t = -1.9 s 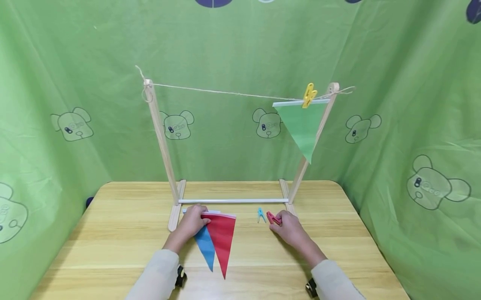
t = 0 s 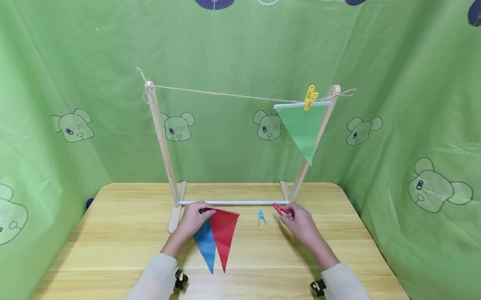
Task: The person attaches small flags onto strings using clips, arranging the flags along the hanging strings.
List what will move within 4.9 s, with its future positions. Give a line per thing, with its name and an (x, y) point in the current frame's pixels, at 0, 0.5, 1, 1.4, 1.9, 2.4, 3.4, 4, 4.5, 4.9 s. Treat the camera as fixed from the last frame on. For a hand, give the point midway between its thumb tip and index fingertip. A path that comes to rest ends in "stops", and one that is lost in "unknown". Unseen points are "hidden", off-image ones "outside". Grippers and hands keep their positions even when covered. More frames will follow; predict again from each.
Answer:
red triangular flag: (224, 232) (222, 228) (223, 226) (225, 225) (226, 217) (228, 211) (225, 195) (227, 188) (228, 184) (229, 179)
red clothespin: (281, 210) (280, 206) (280, 202) (283, 201) (284, 196) (283, 191) (283, 178) (285, 170) (284, 166) (283, 161)
left hand: (228, 209) (229, 206) (230, 204) (232, 201) (231, 197) (233, 192) (228, 177) (230, 169) (232, 165) (233, 160)
right hand: (293, 213) (292, 207) (292, 203) (294, 201) (296, 197) (296, 192) (296, 179) (297, 172) (296, 167) (296, 163)

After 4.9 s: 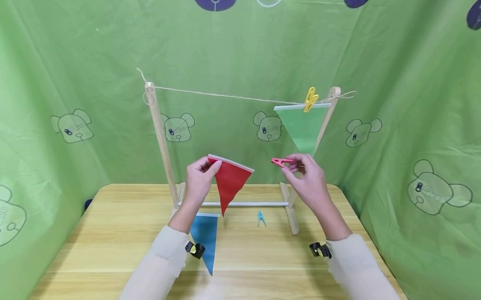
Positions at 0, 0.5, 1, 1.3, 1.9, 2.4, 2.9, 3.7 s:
red triangular flag: (229, 180) (232, 175) (234, 170) (234, 166) (236, 160) (238, 153) (241, 148) (245, 142)
red clothespin: (283, 163) (281, 155) (283, 147) (282, 142) (281, 134) (278, 123) (278, 112) (275, 94)
left hand: (233, 161) (233, 156) (236, 151) (236, 148) (237, 141) (239, 135) (240, 130) (243, 122)
right hand: (296, 164) (295, 157) (296, 148) (296, 144) (295, 135) (294, 124) (294, 113) (291, 96)

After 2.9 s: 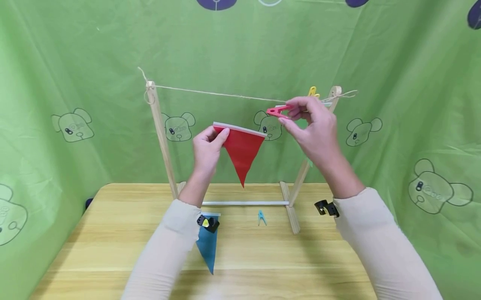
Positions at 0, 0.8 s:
red clothespin: (279, 112) (276, 94)
right hand: (295, 112) (292, 95)

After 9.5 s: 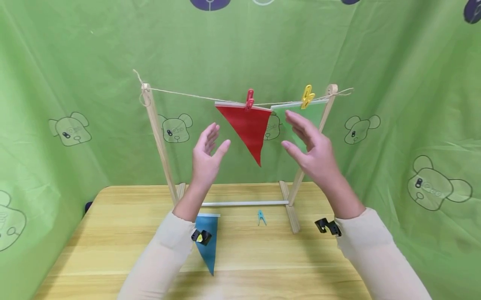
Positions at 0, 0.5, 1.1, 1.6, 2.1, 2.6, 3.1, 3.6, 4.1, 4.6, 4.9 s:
left hand: (234, 131) (230, 146) (237, 166) (237, 181) (232, 194) (225, 205) (218, 210) (215, 212) (213, 215) stops
right hand: (295, 131) (293, 153) (288, 170) (283, 183) (279, 193) (274, 204) (272, 211) (271, 215) stops

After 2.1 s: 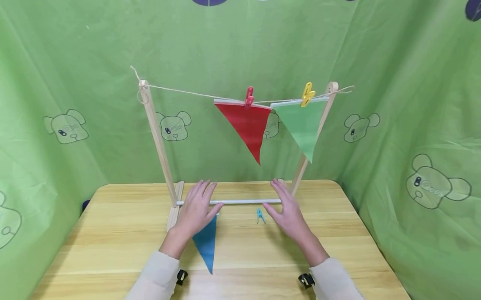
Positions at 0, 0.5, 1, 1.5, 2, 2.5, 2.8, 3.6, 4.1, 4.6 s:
left hand: (231, 192) (224, 203) (217, 209) (214, 211) (212, 214) (211, 213) (211, 214) (207, 215) stops
right hand: (279, 192) (273, 203) (271, 210) (270, 213) (270, 216) stops

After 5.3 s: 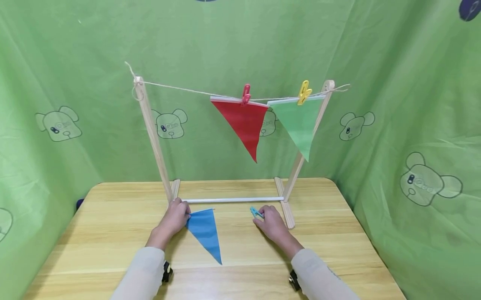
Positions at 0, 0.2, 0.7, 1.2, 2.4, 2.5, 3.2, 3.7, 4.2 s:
blue triangular flag: (207, 229) (207, 229) (209, 229) (209, 229) (208, 225) (208, 224) (203, 222) (200, 217) (198, 210)
left hand: (202, 214) (202, 213) (206, 212) (205, 214) (207, 208) (207, 208) (206, 202) (205, 198) (202, 193)
right hand: (268, 217) (268, 217) (269, 217) (268, 217) (269, 218) (270, 217) (272, 215) (271, 211) (272, 206)

